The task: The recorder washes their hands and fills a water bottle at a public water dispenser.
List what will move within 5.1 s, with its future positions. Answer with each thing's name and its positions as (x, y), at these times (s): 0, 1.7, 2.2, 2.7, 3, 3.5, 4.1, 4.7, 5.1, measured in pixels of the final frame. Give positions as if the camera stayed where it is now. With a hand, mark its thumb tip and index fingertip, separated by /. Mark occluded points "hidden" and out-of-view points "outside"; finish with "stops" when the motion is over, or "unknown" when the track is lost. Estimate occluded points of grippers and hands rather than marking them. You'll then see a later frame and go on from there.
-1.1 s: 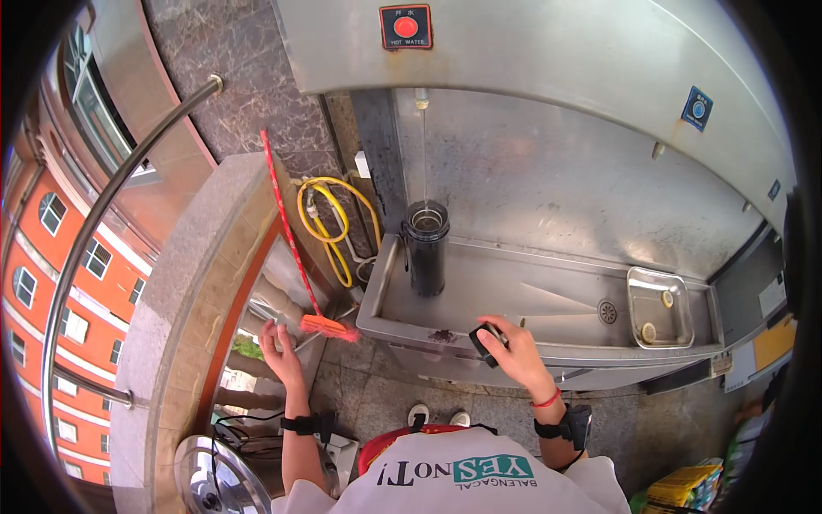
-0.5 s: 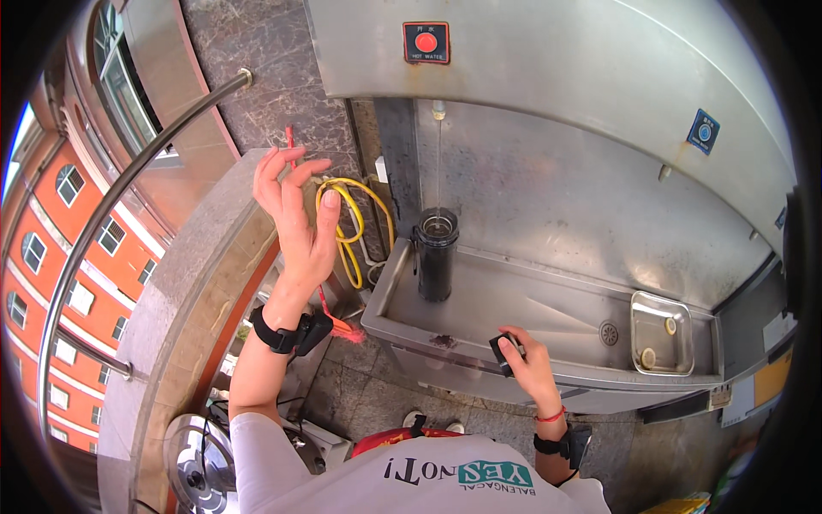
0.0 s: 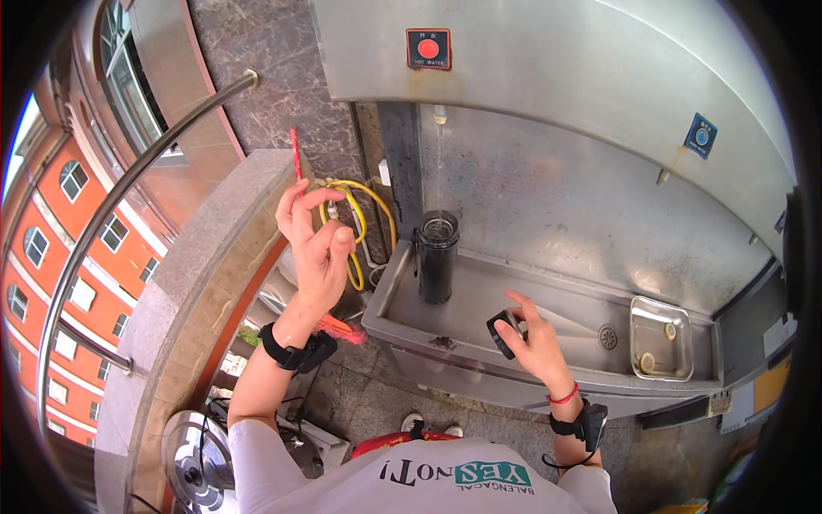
black water bottle: (437, 258) (437, 258) (437, 258) (438, 257) (438, 257) (443, 256) (446, 237) (617, 351) (669, 466)
black and steel bottle lid: (505, 333) (540, 393) (537, 409) (541, 415) (544, 417) (547, 415) (543, 397) (674, 390) (711, 464)
left hand: (353, 229)/(351, 232) (404, 265)/(373, 211) (426, 275)/(412, 213) (447, 276)/(439, 230) (448, 269)/(439, 237) (456, 263)/(449, 235) (455, 249)/(446, 219) (609, 371)/(620, 330) (658, 482)/(678, 453)
right hand: (499, 326)/(512, 294) (539, 381)/(554, 359) (537, 398)/(553, 379) (543, 403)/(559, 384) (545, 405)/(561, 388) (548, 410)/(557, 392) (522, 415)/(553, 373) (666, 403)/(695, 374) (700, 471)/(726, 451)

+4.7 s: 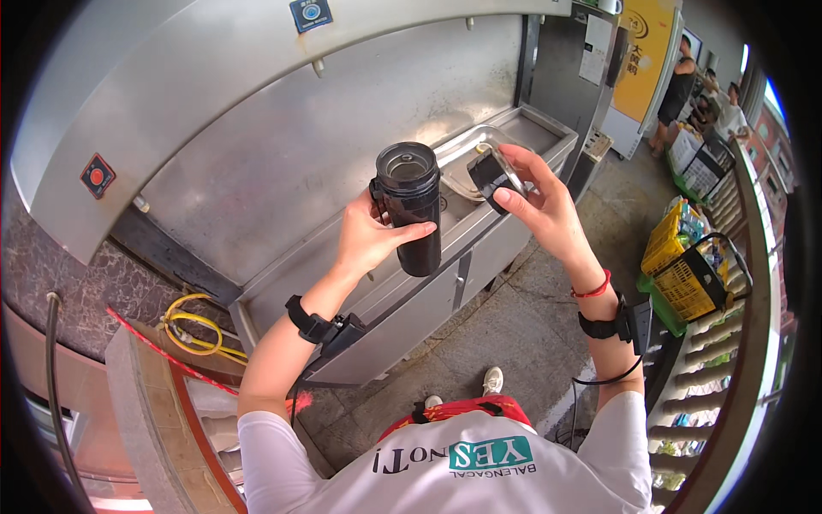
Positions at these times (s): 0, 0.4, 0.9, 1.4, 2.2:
black water bottle: (412, 209) (586, 220) (641, 205) (652, 171) (680, 148)
black and steel bottle lid: (495, 179) (622, 178) (663, 179) (667, 150) (681, 144)
left hand: (429, 227)/(407, 193) (598, 236)/(586, 204) (649, 217)/(640, 195) (658, 180)/(653, 165) (684, 154)/(679, 146)
right hand: (496, 193)/(503, 150) (618, 192)/(625, 157) (663, 195)/(662, 160) (665, 158)/(673, 138) (695, 136)/(699, 137)

